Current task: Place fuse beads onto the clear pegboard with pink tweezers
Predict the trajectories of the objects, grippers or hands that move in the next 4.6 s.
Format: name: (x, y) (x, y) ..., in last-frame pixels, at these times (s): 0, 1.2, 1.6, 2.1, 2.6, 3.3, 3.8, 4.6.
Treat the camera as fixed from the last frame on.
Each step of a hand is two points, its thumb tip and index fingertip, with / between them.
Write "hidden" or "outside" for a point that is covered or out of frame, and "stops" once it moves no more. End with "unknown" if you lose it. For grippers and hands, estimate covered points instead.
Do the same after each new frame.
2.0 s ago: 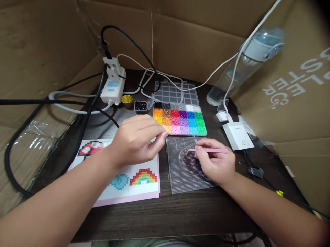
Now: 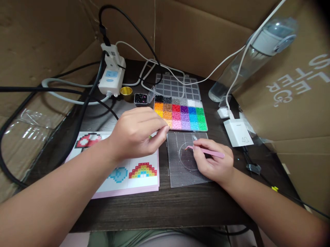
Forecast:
pink tweezers: (206, 151) (189, 104) (182, 105) (187, 104) (215, 143) (214, 141) (214, 141) (212, 140)
pixel art pattern sheet: (119, 165) (119, 165) (119, 165) (119, 165) (119, 165) (119, 178) (117, 176) (119, 178)
left hand: (166, 128)/(165, 136) (164, 131)/(166, 135) (164, 130)/(165, 135) (164, 130)/(164, 134) outside (153, 183)/(142, 155) (143, 183)/(139, 158) (152, 190)/(134, 156)
right hand: (196, 146)/(193, 145) (181, 103)/(177, 103) (176, 107)/(172, 108) (182, 105)/(179, 105) (202, 140)/(198, 142) (205, 140)/(199, 143) (204, 138)/(198, 141) (202, 138)/(197, 141)

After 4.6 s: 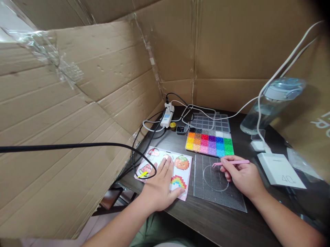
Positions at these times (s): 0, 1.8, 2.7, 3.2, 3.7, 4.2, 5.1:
pink tweezers: (232, 163) hidden hidden (204, 197) (202, 198) (204, 194) (202, 189)
pixel art pattern sheet: (164, 172) (167, 171) (169, 170) (170, 170) (170, 171) (172, 172) (170, 167)
left hand: (182, 189)/(174, 162) (186, 228)/(183, 190) (186, 224)/(184, 191) (185, 222)/(185, 189) (185, 223)/(185, 191) (183, 225)/(187, 192) (182, 178)/(181, 155)

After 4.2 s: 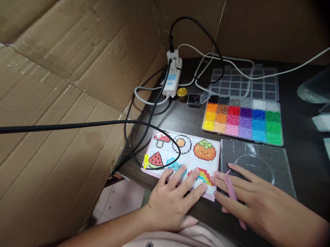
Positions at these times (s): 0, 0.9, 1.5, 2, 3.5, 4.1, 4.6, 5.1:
pink tweezers: (233, 197) (228, 187) (251, 167) (278, 143) (264, 149) outside (323, 159) (305, 160)
left hand: (201, 222)/(204, 187) (200, 177)/(199, 144) (185, 182)/(185, 140) unknown
right hand: (228, 200)/(211, 193) (221, 196)/(210, 189) unknown

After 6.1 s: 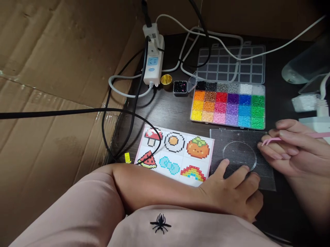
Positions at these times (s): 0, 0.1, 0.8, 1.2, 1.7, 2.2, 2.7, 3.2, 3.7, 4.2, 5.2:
pink tweezers: (294, 137) (292, 136) (289, 139) (269, 147) (267, 150) (276, 145) (262, 146) (257, 162) (261, 173) (295, 176) (239, 182)
clear square pegboard: (240, 157) (240, 157) (240, 157) (240, 157) (240, 157) (240, 157) (240, 157) (239, 156) (240, 160) (243, 162) (191, 166)
pixel art pattern sheet: (174, 155) (174, 155) (174, 155) (174, 155) (174, 155) (170, 155) (169, 157) (168, 152) (166, 152) (167, 158) (169, 160)
left hand: (261, 211)/(257, 193) (260, 210)/(257, 193) (258, 214)/(260, 186) (259, 214)/(258, 187) (254, 214)/(258, 185) (197, 187)/(197, 164) (195, 193)/(193, 162) (192, 184)/(192, 158) (191, 182)/(189, 157) (228, 207)/(222, 169) (183, 188)/(178, 161)
right hand: (275, 135)/(280, 126) (280, 135)/(293, 131) (310, 116)/(296, 139) (292, 125)/(270, 145) (262, 140)/(249, 147) (266, 137)/(257, 138) (263, 149)/(247, 140) (235, 196)/(234, 163) (241, 188)/(237, 174) (248, 186)/(261, 171) (203, 189)/(222, 168)

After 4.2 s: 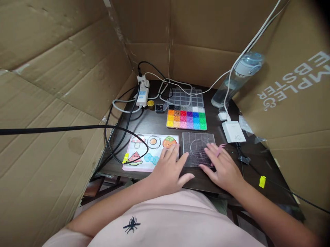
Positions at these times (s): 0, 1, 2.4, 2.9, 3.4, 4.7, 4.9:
pink tweezers: (219, 149) (191, 153) (207, 155) (210, 155) (208, 154) (204, 127) (204, 128)
clear square pegboard: (199, 149) (166, 149) (193, 145) stops
pixel art pattern sheet: (152, 152) (152, 152) (181, 148) (179, 147) stops
left hand: (191, 176)/(187, 154) (163, 168)/(159, 152) (173, 165)/(171, 143) (177, 165)/(168, 140) (181, 174)/(186, 153) (204, 171)/(206, 156) (204, 171)/(206, 157)
right hand: (203, 164)/(205, 150) (175, 166)/(181, 145) (194, 172)/(194, 154) (196, 170)/(195, 156) (196, 166)/(193, 154) (212, 121)/(201, 124) (209, 123)/(199, 126)

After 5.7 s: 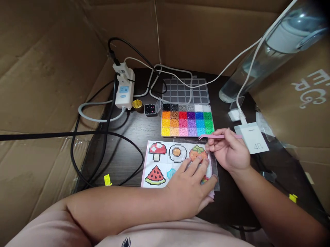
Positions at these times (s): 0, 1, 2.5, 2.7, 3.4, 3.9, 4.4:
pink tweezers: (218, 137) (210, 140) (201, 158) (199, 157) (204, 157) (204, 155) (199, 157)
clear square pegboard: (201, 163) (201, 163) (201, 163) (201, 163) (209, 167) (207, 166) (206, 165)
pixel art pattern sheet: (177, 166) (177, 167) (178, 171) (166, 170) (152, 162) (149, 164) (149, 163)
left hand: (214, 199)/(216, 177) (213, 199)/(215, 177) (159, 152)/(157, 154) (148, 150)/(146, 154) (138, 142)/(133, 134) (135, 145)/(132, 136) (136, 145)/(133, 139)
right hand: (224, 129)/(215, 135) (206, 139)/(204, 138) (199, 168)/(189, 163) (198, 169)/(192, 166) (200, 172)/(196, 166) (200, 171)/(197, 165) (199, 191)/(190, 165)

